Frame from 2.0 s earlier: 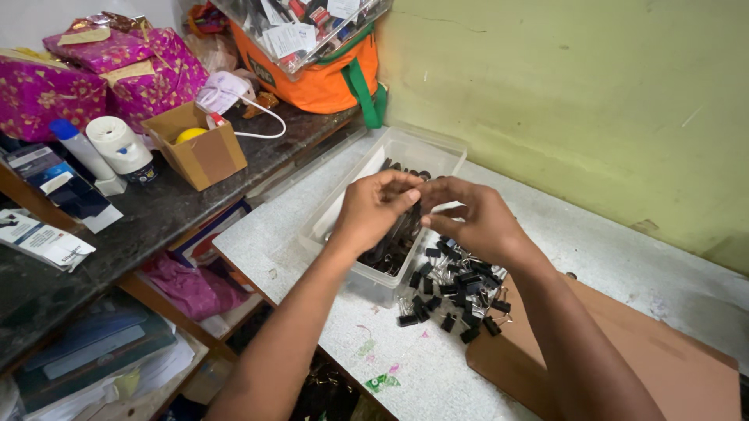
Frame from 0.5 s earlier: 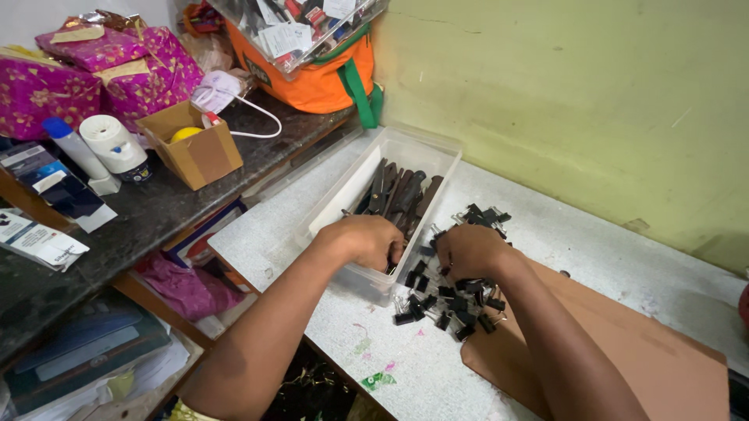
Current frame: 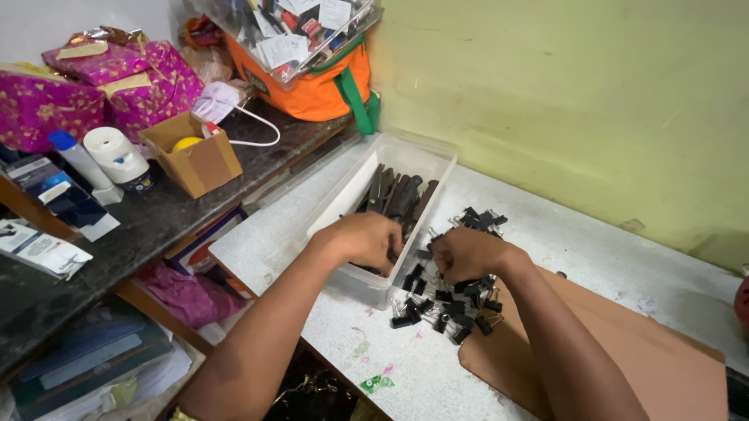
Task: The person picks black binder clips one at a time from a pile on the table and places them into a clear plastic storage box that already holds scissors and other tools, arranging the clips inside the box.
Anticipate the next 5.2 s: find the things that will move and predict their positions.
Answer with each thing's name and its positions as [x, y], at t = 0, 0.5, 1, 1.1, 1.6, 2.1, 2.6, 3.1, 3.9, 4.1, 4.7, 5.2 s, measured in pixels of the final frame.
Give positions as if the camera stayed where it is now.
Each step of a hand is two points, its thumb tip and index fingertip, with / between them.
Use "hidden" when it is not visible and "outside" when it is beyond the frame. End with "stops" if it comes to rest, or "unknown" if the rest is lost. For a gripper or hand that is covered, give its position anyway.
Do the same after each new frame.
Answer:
black binder clip: [433, 246] [420, 206] hidden hidden hidden hidden hidden hidden hidden hidden hidden hidden
black binder clip: hidden hidden hidden hidden hidden [427, 252] [400, 210] hidden hidden hidden hidden hidden
black binder clip: hidden hidden hidden hidden hidden hidden hidden hidden hidden hidden [426, 288] [434, 258]
left hand: [385, 262]/[392, 250] [413, 213]/[416, 195] [390, 264]/[386, 251] [388, 263]/[382, 251] [399, 238]/[397, 229] [411, 228]/[408, 222] [397, 230]/[398, 210] [384, 261]/[392, 250] [399, 239]/[397, 238] [403, 216]/[401, 219] [408, 225]/[403, 225] [410, 221]/[403, 218]
right hand: [449, 279]/[447, 270] [431, 216]/[428, 208] [426, 282]/[424, 265] [420, 283]/[424, 265] [432, 288]/[418, 276] [437, 275]/[435, 258] [417, 222]/[415, 209] [435, 281]/[428, 267] [436, 289]/[431, 270] [437, 271]/[435, 262] [439, 292]/[434, 281] [436, 273]/[434, 261]

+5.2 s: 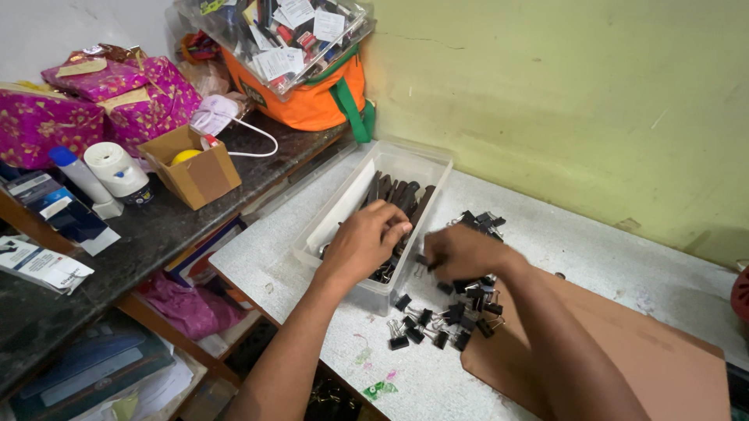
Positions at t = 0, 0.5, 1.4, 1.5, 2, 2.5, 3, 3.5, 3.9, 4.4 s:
black binder clip: [434, 263] [386, 220] hidden hidden hidden hidden hidden hidden hidden hidden
black binder clip: hidden hidden hidden hidden hidden hidden hidden [422, 313] [438, 281] [421, 248]
black binder clip: [403, 303] [403, 303] [403, 303] [403, 303] [403, 303] [403, 303] [403, 303] [408, 298] [422, 291] [425, 294]
left hand: [410, 227]/[403, 224] [389, 214]/[384, 212] [395, 245]/[395, 251] [398, 237]/[399, 244] [414, 234]/[407, 226] [391, 242]/[380, 241] [393, 263]/[386, 262] [392, 263]/[382, 260] [411, 231]/[398, 230] [423, 272]/[414, 244]
right hand: [437, 278]/[434, 266] [422, 240]/[429, 226] [449, 294]/[452, 287] [444, 293]/[446, 281] [432, 232]/[424, 220] [436, 303]/[422, 281] [435, 325]/[419, 300] [437, 325]/[423, 302] [440, 295]/[439, 284] [432, 244]/[430, 249]

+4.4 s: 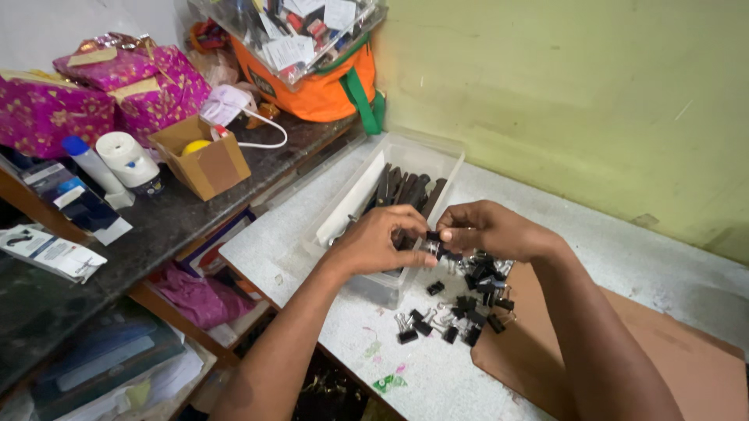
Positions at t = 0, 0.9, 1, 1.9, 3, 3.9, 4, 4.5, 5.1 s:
black binder clip: [432, 241] [409, 210] [395, 233] hidden hidden hidden hidden hidden hidden
black binder clip: [435, 288] [435, 288] [435, 288] [442, 269] [426, 202] hidden hidden hidden hidden
left hand: [433, 265]/[425, 236] [404, 218]/[398, 212] [399, 237]/[394, 226] [414, 230]/[404, 219] [421, 215]/[417, 190] [409, 238]/[411, 234] [409, 245]/[409, 237] [415, 235]/[417, 228] [418, 233]/[415, 227]
right hand: [443, 237]/[441, 242] [421, 210]/[427, 208] [432, 213]/[441, 213] [442, 279]/[446, 268] [435, 221]/[428, 198] [472, 223]/[480, 209] [486, 236]/[490, 222] [452, 317]/[432, 295] [450, 303]/[431, 290]

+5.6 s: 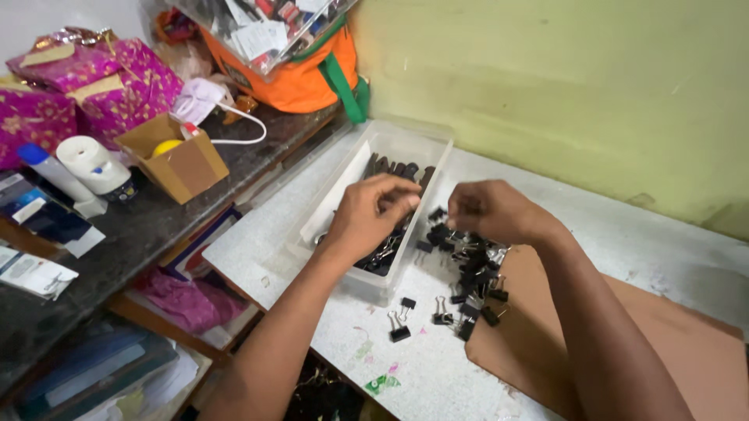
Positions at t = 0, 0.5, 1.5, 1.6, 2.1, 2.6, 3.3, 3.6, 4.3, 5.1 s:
black binder clip: [449, 220] [387, 232] hidden hidden hidden hidden hidden hidden hidden hidden
black binder clip: [399, 333] [399, 333] [408, 329] [416, 322] [402, 218] hidden hidden hidden hidden hidden
black binder clip: [407, 303] [407, 303] [407, 303] [407, 303] [407, 303] [407, 303] [420, 299] [408, 214] [395, 235] hidden
black binder clip: hidden hidden hidden hidden hidden hidden hidden hidden [471, 269] [437, 207]
left hand: [415, 200]/[416, 187] [389, 224]/[388, 221] [397, 192]/[400, 188] [399, 194]/[401, 191] [388, 190]/[389, 182] [385, 196]/[387, 189] [398, 194]/[403, 190] [414, 206]/[412, 202] [397, 232]/[402, 227] [425, 226]/[423, 207]
right hand: [450, 227]/[453, 220] [444, 281]/[429, 261] [427, 335]/[422, 321] [432, 320]/[426, 308] [424, 215]/[407, 219] [404, 234]/[417, 230] [429, 305]/[432, 293] [423, 220]/[427, 207] [487, 272]/[470, 259] [446, 206]/[443, 208]

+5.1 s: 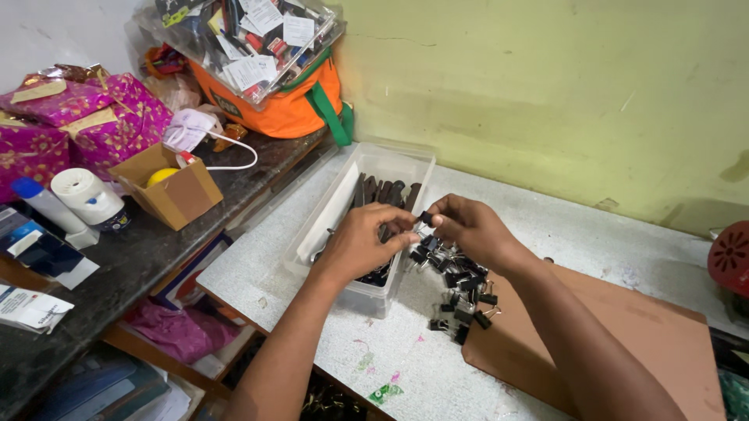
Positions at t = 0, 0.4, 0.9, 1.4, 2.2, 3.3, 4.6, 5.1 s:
clear plastic storage box: [363, 228] [363, 228] [363, 228] [363, 228] [357, 235] [342, 240] [351, 243] [351, 243]
black-handled knife: hidden hidden [380, 213] [380, 213] [380, 213] [380, 213] [355, 217] [337, 188]
black binder clip: [425, 221] [411, 207] hidden hidden hidden hidden hidden hidden
left hand: [416, 239]/[412, 222] [394, 220]/[399, 213] [374, 242]/[384, 246] [381, 233]/[384, 228] [307, 232]/[316, 201] [424, 285]/[415, 253] [353, 203]/[357, 202] [332, 165]/[335, 167]
right hand: [433, 220]/[430, 222] [435, 223]/[431, 220] [496, 231]/[497, 225] [491, 256]/[483, 242] [488, 243]/[491, 233] [436, 220]/[440, 203] [400, 238]/[398, 224] [399, 239]/[399, 224]

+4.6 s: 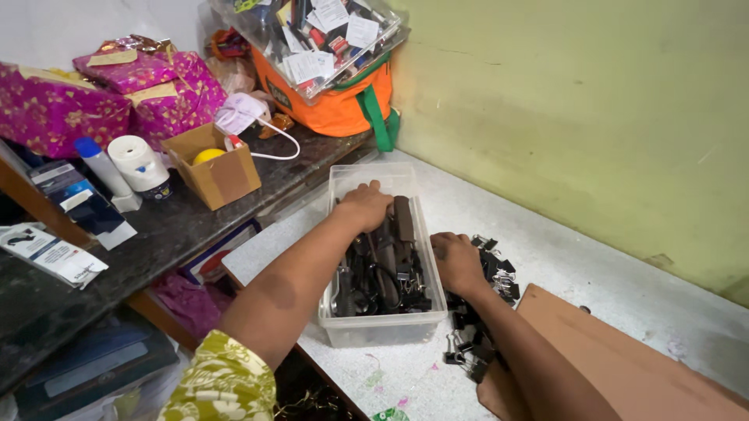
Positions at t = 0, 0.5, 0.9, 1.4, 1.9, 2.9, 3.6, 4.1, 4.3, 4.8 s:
black-handled knife: [385, 225] [373, 194] [359, 152] [364, 137] [389, 161] [399, 234] [387, 236] [381, 222] stops
left hand: [385, 210]/[389, 210] [373, 171]/[375, 173] [317, 104]/[333, 101] [340, 118]/[354, 88] [360, 96]/[355, 81] [366, 289]/[385, 273] [364, 265]/[386, 258] [401, 263]/[404, 227] [403, 266]/[399, 222] [406, 240]/[405, 219]
right hand: [427, 255]/[428, 240] [426, 255]/[428, 240] [423, 255]/[428, 240] [432, 236]/[430, 232] [407, 235]/[416, 214] [424, 250]/[417, 242] [414, 273]/[418, 272] [421, 238]/[419, 208] [430, 246]/[423, 219] [471, 232]/[468, 223]

